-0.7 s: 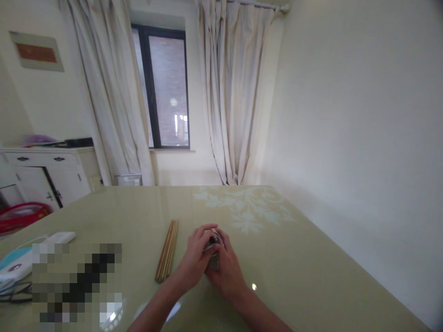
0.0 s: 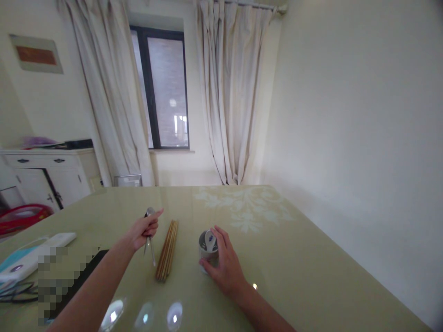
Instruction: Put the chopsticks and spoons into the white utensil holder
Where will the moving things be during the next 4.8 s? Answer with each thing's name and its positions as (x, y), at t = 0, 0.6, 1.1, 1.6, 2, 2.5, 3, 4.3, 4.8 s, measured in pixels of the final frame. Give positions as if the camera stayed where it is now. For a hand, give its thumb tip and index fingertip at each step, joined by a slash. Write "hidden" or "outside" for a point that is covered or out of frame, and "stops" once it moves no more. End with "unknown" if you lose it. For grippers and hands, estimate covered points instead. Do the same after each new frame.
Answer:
white utensil holder: (208, 253) (208, 253) (208, 253) (208, 253) (208, 253) (208, 253) (208, 253) (216, 244) (218, 243)
white ceramic spoon: (210, 242) (210, 242) (210, 242) (210, 242) (210, 242) (210, 242) (210, 242) (145, 231) (150, 241)
long metal spoon: (151, 236) (156, 251) (156, 252) (155, 248) (155, 245) (165, 229) stops
left hand: (165, 208)/(151, 216) (172, 227)/(164, 228) (169, 230)/(166, 229) (162, 231)/(158, 231) (154, 247)/(152, 242) (154, 246)/(152, 243) (153, 239)/(151, 240) (154, 215)/(148, 221) (151, 233)/(149, 236)
right hand: (206, 262)/(209, 230) (206, 263)/(209, 230) (206, 263)/(209, 230) (206, 263)/(209, 230) (207, 262)/(209, 231) (207, 261)/(210, 231) (207, 262)/(209, 230) (211, 254)/(228, 217) (214, 253)/(228, 219)

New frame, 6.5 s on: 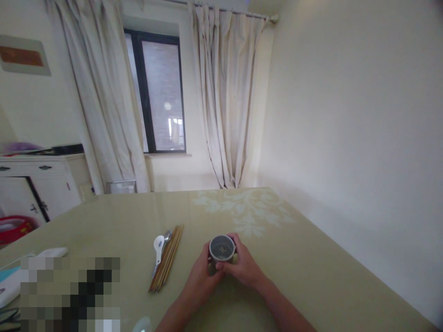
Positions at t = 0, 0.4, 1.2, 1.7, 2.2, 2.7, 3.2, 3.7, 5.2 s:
white utensil holder: (222, 253) (223, 256) (222, 259) (221, 264) (216, 275) (216, 275) (216, 275) (216, 275) (221, 278)
white ceramic spoon: (159, 247) (159, 247) (159, 247) (159, 247) (159, 247) (159, 247) (159, 247) (159, 247) (195, 244)
long metal spoon: (166, 240) (166, 240) (166, 240) (166, 240) (166, 240) (166, 240) (166, 240) (166, 240) (203, 241)
wooden chopstick: hidden hidden hidden (182, 240) (191, 227) (235, 230) (220, 236) (218, 245) (224, 249)
left hand: (228, 267)/(222, 245) (228, 275)/(225, 252) (182, 243)/(182, 239) (176, 251)/(176, 253) (187, 238)/(189, 245) (202, 249)/(207, 242) (202, 242)/(212, 246) (170, 251)/(171, 248) (204, 261)/(204, 256)
right hand: (216, 267)/(222, 242) (217, 276)/(219, 247) (217, 278)/(225, 229) (217, 280)/(224, 230) (228, 267)/(220, 233) (235, 224)/(228, 229) (216, 234)/(217, 230) (215, 240)/(220, 246) (222, 297)/(216, 242)

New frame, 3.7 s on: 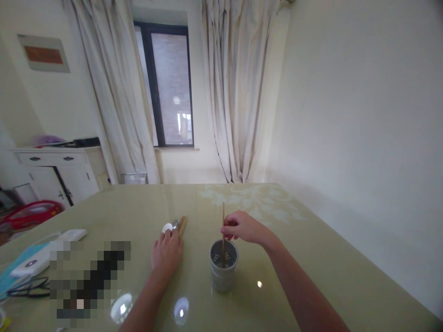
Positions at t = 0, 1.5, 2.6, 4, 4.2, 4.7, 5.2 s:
white utensil holder: (224, 266) (226, 266) (228, 270) (228, 270) (228, 270) (228, 270) (232, 270)
white ceramic spoon: (167, 229) (201, 233) stops
long metal spoon: (174, 225) (209, 231) hidden (209, 232) stops
wooden chopstick: hidden hidden (240, 227) (233, 240) stops
wooden chopstick: hidden hidden hidden hidden (218, 238) (227, 227) (276, 214)
left hand: (178, 238)/(178, 235) (209, 250)/(210, 245) (222, 241)/(225, 242) (209, 252)/(209, 256) (211, 246)/(209, 253) (215, 237)/(216, 244) (235, 275)/(224, 240)
right hand: (221, 230)/(225, 236) (226, 284)/(221, 233) (240, 226)/(230, 227) (233, 235)/(232, 238) (232, 236)/(231, 237) (232, 231)/(229, 234) (271, 215)/(267, 213)

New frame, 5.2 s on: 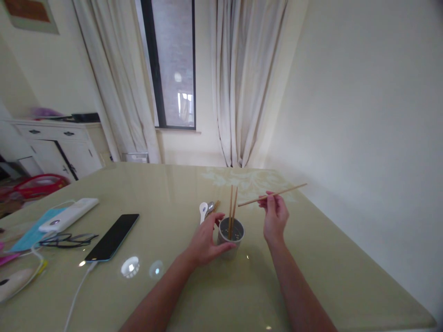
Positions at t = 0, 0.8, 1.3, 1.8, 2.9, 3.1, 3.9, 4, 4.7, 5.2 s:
wooden chopstick: (273, 195) (241, 203) (239, 207) hidden hidden hidden hidden hidden hidden hidden
wooden chopstick: hidden hidden hidden (219, 210) (249, 201) (241, 204) (236, 205) (236, 205) (236, 205) hidden
wooden chopstick: hidden hidden hidden hidden hidden hidden (230, 212) (232, 209) (250, 204) (234, 207)
left hand: (232, 241)/(223, 214) (211, 222)/(209, 221) (209, 222)/(207, 221) (212, 219)/(208, 222) (206, 220)/(205, 221) (207, 221)/(205, 223) (218, 219)/(218, 223) (217, 217)/(218, 221) (221, 221)/(225, 218) (209, 216)/(210, 218)
right hand: (268, 194)/(265, 194) (238, 208)/(237, 209) (236, 209)/(237, 214) (239, 204)/(234, 212) (248, 201)/(247, 201) (238, 205)/(238, 207) (229, 211)/(228, 215) (233, 208)/(232, 212) (251, 201)/(250, 201) (233, 209)/(231, 209)

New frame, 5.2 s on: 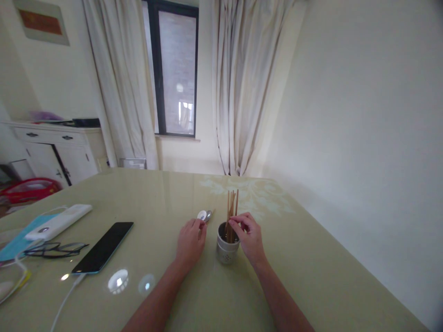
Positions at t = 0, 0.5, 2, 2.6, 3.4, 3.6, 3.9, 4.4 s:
wooden chopstick: hidden hidden hidden (210, 222) (273, 212) (259, 212) (244, 215) (240, 214)
left hand: (205, 225)/(207, 227) (201, 230)/(200, 231) (206, 215)/(205, 221) (202, 229)/(202, 231) (199, 225)/(198, 227) stops
right hand: (230, 219)/(229, 218) (232, 217)/(233, 219) (239, 212)/(232, 220) (241, 214)/(233, 221) (281, 206)/(277, 203) (266, 207)/(262, 201) (243, 212)/(239, 207) (239, 215)/(234, 211)

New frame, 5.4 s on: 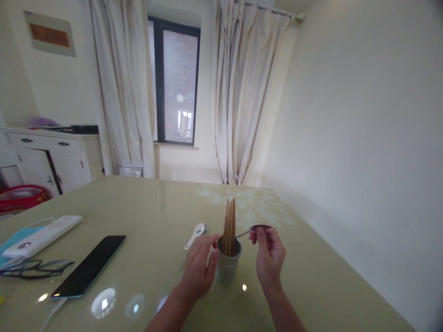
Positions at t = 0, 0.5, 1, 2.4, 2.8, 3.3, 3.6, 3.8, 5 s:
white ceramic spoon: (197, 233) (197, 233) (201, 221) (227, 249) (224, 251) stops
metal spoon: (251, 231) (239, 237) (232, 238) (231, 234) stops
long metal spoon: (205, 230) (205, 230) (205, 230) (202, 228) (203, 218) (244, 238) (257, 233) (254, 235) (237, 230)
left hand: (212, 245)/(219, 237) (190, 239)/(190, 238) (190, 228)/(193, 229) (192, 238)/(195, 241) (197, 231)/(199, 231) (219, 255)/(225, 242) (230, 261)/(222, 232) (232, 264)/(222, 231) (229, 260)/(222, 236)
right hand: (260, 227)/(255, 232) (248, 226)/(244, 230) (237, 231)/(235, 232) (230, 242)/(228, 244) (231, 242)/(228, 239) (259, 230)/(250, 234) (267, 215)/(261, 223) (264, 215)/(259, 223) (235, 243)/(234, 224)

